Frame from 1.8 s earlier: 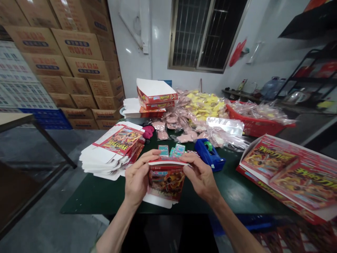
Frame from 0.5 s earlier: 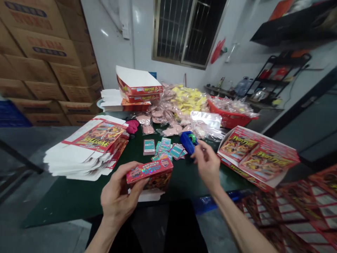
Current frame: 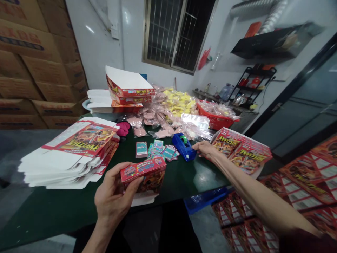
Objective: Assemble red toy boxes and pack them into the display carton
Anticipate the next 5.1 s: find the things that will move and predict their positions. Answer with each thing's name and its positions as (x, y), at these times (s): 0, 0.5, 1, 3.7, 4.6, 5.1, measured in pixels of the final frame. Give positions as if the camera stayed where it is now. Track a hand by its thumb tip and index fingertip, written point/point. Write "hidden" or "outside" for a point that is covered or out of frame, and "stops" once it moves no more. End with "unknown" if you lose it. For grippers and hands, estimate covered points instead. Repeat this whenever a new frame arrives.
red toy box: (144, 181) (143, 178) (143, 180) (125, 179) (137, 181) (147, 193)
toy in clear plastic bag: hidden hidden hidden (198, 124) (194, 167) (165, 159)
left hand: (139, 177)/(128, 164) (138, 174)/(129, 162) (139, 175)/(128, 165) (127, 180)/(120, 181) (138, 189)/(132, 182) (149, 202)/(144, 188)
right hand: (192, 142)/(192, 142) (196, 146)/(196, 151) (194, 156)/(195, 161) (197, 122)/(196, 124) (189, 175)/(188, 168) (163, 165)/(166, 160)

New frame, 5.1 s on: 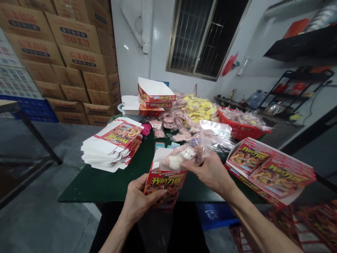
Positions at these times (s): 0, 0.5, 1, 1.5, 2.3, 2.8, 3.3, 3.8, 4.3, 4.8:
red toy box: (164, 184) (166, 188) (158, 181) (156, 179) (146, 172) (145, 175) (146, 173) (133, 177) stops
toy in clear plastic bag: (183, 156) (174, 164) (163, 165) (162, 162) (148, 163) (143, 170) hidden hidden hidden hidden
teal trading card: hidden hidden hidden hidden hidden hidden hidden hidden (167, 162) (170, 154)
left hand: (166, 191)/(162, 180) (169, 192)/(165, 181) (161, 187)/(156, 181) (162, 190)/(157, 175) (152, 183)/(150, 174) (156, 188)/(150, 180) (148, 175)/(123, 154) (132, 175)/(112, 158) (132, 175)/(112, 160) (133, 176)/(113, 161)
right hand: (181, 161)/(184, 157) (183, 176)/(179, 157) (170, 181)/(164, 172) (170, 163)/(164, 162) (146, 173)/(146, 172) (149, 179)/(146, 178) (174, 170)/(178, 160) (168, 169)/(172, 166) (169, 167)/(170, 170) (176, 155)/(169, 150)

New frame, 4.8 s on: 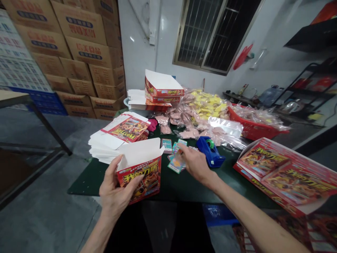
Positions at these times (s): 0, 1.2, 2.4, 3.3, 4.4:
red toy box: (141, 176) (140, 176) (150, 182) (146, 181) (158, 176)
teal trading card: (178, 152) (167, 146) (169, 162) hidden hidden
left hand: (140, 174)/(120, 157) (138, 174)/(117, 157) (154, 192)/(130, 161) (152, 191)/(119, 167) (144, 164)/(143, 158)
right hand: (184, 153)/(177, 147) (167, 149)/(166, 151) (177, 168)/(164, 167) (161, 174)/(153, 167) (178, 175)/(174, 167)

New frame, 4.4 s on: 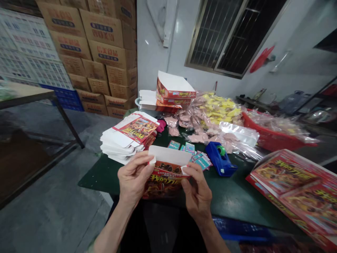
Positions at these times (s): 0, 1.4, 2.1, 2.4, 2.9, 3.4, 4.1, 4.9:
red toy box: (166, 179) (165, 182) (164, 181) (164, 182) (167, 175) (168, 170) stops
piece of clear tape: hidden hidden hidden hidden hidden hidden (231, 170) (227, 181)
left hand: (152, 165)/(151, 159) (160, 168)/(159, 172) (157, 171)/(162, 172) (156, 172)/(161, 171) (166, 174)/(159, 159) (168, 171)/(156, 153) (168, 170)/(157, 152) (168, 168)/(157, 156)
right hand: (187, 180)/(184, 171) (186, 180)/(179, 169) (181, 185)/(181, 172) (181, 185)/(181, 171) (184, 175)/(188, 159) (234, 151)/(233, 153) (233, 153)/(232, 154) (225, 177)/(226, 183)

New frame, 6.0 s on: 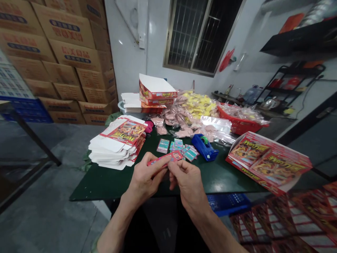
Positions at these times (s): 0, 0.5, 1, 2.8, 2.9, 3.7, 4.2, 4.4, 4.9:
red toy box: (165, 163) (165, 161) (228, 149) hidden hidden hidden hidden hidden hidden
red toy box: hidden hidden hidden (126, 130) (126, 131) (130, 135) (176, 165) (168, 156) (168, 151)
left hand: (163, 167)/(170, 157) (165, 161)/(166, 153) (234, 150)/(240, 139) (131, 142)/(125, 136) (130, 141)/(124, 136) (129, 145)/(113, 128) (171, 162)/(169, 159) (162, 157)/(160, 151) (163, 152)/(160, 147)
right hand: (168, 161)/(171, 172) (164, 180)/(166, 190) (279, 142)/(276, 137) (205, 131)/(203, 129) (193, 129)/(190, 127) (131, 119)/(135, 129) (181, 150)/(180, 145) (184, 147)/(189, 143) (180, 144)/(179, 133)

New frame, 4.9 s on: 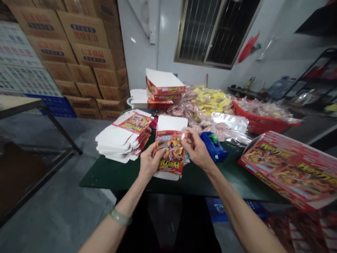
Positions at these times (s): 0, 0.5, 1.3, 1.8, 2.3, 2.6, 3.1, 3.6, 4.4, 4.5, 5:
red toy box: (170, 150) (171, 151) (171, 159) (171, 159) (172, 161) (174, 162) (175, 164) (178, 162) (176, 163) stops
left hand: (164, 151)/(163, 145) (166, 148)/(165, 145) (164, 162)/(165, 156) (154, 145)/(161, 145) (159, 146)/(162, 148) (159, 151)/(169, 150) (169, 154)/(174, 152) (165, 158)/(177, 151) (171, 166)/(174, 157) (171, 165)/(172, 155) (171, 162)/(165, 150)
right hand: (182, 143)/(182, 132) (187, 147)/(189, 133) (189, 150)/(191, 139) (190, 151)/(185, 147) (192, 155)/(187, 151) (193, 158)/(190, 155) (194, 155)/(188, 155) (194, 160)/(190, 157) (190, 164)/(188, 156) (191, 165)/(190, 153) (222, 144)/(223, 148)

